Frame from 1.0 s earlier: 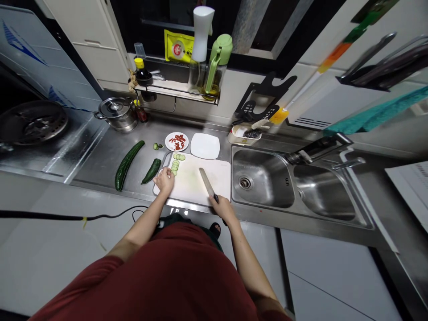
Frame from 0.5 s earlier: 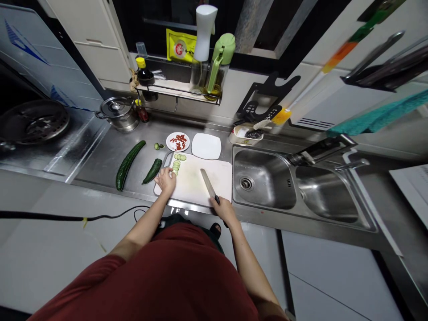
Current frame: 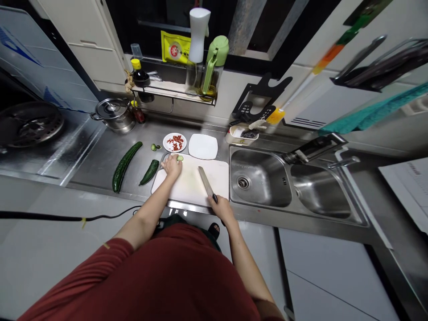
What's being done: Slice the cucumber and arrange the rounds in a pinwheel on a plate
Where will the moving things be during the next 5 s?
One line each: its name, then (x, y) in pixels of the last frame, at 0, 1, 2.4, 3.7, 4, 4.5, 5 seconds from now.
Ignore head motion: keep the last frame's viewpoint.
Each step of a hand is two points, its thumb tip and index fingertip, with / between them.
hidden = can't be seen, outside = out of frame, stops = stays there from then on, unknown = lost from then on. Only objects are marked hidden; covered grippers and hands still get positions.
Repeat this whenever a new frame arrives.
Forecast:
cucumber slice: (181, 158) (181, 158) (190, 171) stops
left hand: (179, 161)/(179, 156) (179, 160)/(180, 157) (189, 168)/(189, 167) stops

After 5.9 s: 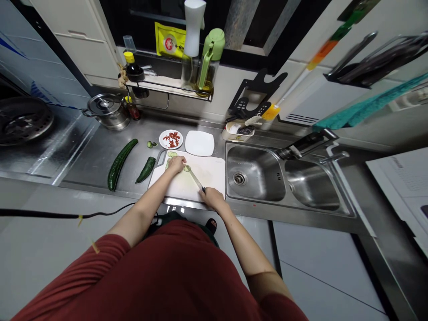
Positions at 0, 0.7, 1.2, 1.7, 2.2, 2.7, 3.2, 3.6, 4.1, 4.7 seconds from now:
cucumber slice: (187, 169) (187, 169) (187, 169) (188, 168) (188, 168) (188, 168) (183, 173) (169, 175) stops
left hand: (185, 165)/(185, 163) (185, 165)/(185, 163) (185, 165)/(185, 163) (187, 168)/(187, 166) (188, 170)/(187, 166) (187, 170)/(186, 166) (182, 172)/(181, 171) (167, 174)/(166, 173) (171, 171)/(170, 166) (172, 155)/(169, 152)
right hand: (200, 191)/(205, 194) (200, 191)/(205, 193) (204, 198)/(209, 201) (205, 199)/(209, 203) (203, 194)/(205, 199) stops

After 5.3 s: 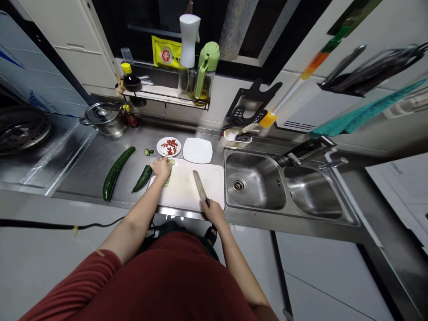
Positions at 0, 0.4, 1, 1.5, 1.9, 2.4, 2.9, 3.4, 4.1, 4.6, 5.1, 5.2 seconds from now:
kitchen knife with black handle: (201, 189) (201, 189) (201, 189) (199, 190) (195, 194) (196, 196) (196, 195) (195, 196) (194, 192) stops
cucumber slice: (172, 162) (181, 169) (185, 178) stops
left hand: (171, 163)/(169, 163) (180, 170)/(179, 167) (182, 177)/(181, 178) stops
right hand: (203, 200)/(205, 206) (202, 200)/(205, 205) (202, 200)/(205, 206) (201, 201)/(204, 205) (198, 206)/(202, 210) (198, 207)/(202, 211) (199, 208)/(204, 212) (199, 208)/(203, 211) (197, 204)/(201, 206) stops

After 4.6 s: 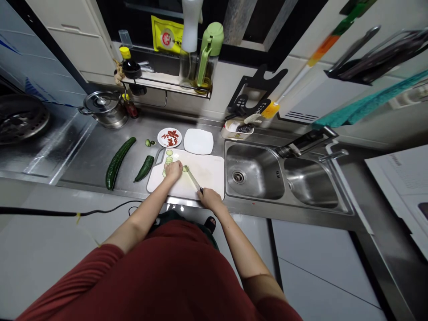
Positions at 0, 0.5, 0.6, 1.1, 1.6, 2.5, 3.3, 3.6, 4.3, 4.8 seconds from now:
kitchen knife with black handle: (195, 182) (196, 182) (196, 181) (198, 184) (197, 184) (196, 182) (198, 186) (200, 186) (207, 181) (207, 180)
cucumber slice: (186, 169) (186, 169) (186, 169) (186, 169) (186, 169) (186, 169) (186, 169) (186, 169) (188, 171) (174, 176)
left hand: (181, 166)/(182, 168) (181, 166)/(182, 168) (181, 166)/(182, 168) (181, 166)/(182, 168) (181, 166)/(182, 168) (181, 166)/(182, 168) (181, 166)/(182, 168) (183, 168)/(183, 165) (186, 171)/(185, 171) (173, 176)/(171, 176)
right hand: (199, 192)/(203, 195) (199, 191)/(203, 194) (199, 191)/(203, 194) (202, 196)/(206, 198) (200, 194)/(204, 197) (199, 192)/(203, 195) (202, 197)/(206, 200) (203, 197)/(207, 201) (207, 193)/(210, 197) (207, 191)/(210, 196)

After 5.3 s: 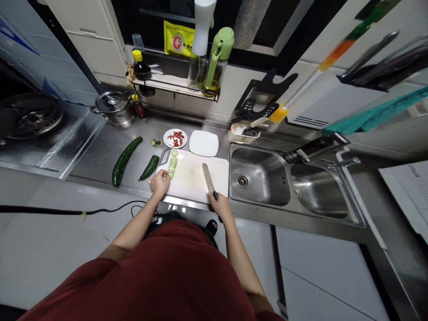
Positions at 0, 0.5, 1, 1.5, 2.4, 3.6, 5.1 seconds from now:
kitchen knife with black handle: (210, 182) (212, 182) (210, 182) (210, 181) (206, 183) (202, 188) (200, 184)
cucumber slice: (175, 152) (175, 152) (175, 153) (176, 152) (192, 170) stops
left hand: (167, 176)/(168, 175) (173, 170)/(170, 162) (175, 155)/(173, 152) (172, 152)/(174, 151) (188, 167)/(189, 167) stops

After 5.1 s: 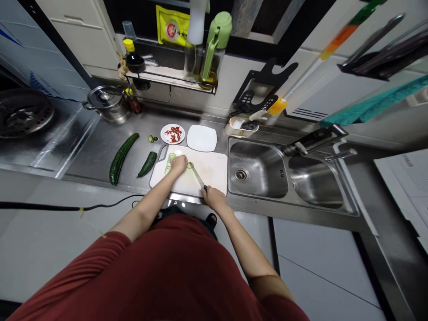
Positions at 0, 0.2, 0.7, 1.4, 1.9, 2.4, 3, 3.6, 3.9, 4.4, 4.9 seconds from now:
kitchen knife with black handle: (199, 179) (199, 179) (199, 179) (201, 181) (200, 180) (200, 179) (201, 182) (203, 185) (207, 183) stops
cucumber slice: (190, 165) (190, 165) (190, 165) (190, 165) (190, 165) (190, 165) (190, 165) (191, 165) (192, 166) (186, 171) (171, 174)
left hand: (186, 161)/(187, 163) (186, 161)/(187, 163) (186, 161)/(187, 163) (186, 161)/(187, 163) (186, 161)/(186, 162) (186, 161)/(186, 163) (188, 164)/(187, 162) (190, 165)/(190, 163) (189, 164)/(190, 163) (186, 171)/(184, 172) (168, 174)/(168, 174)
right hand: (203, 190)/(207, 191) (203, 190)/(207, 191) (203, 190)/(207, 191) (204, 192)/(208, 195) (204, 191)/(208, 194) (203, 190)/(207, 192) (205, 194)/(209, 196) (207, 197)/(211, 201) stops

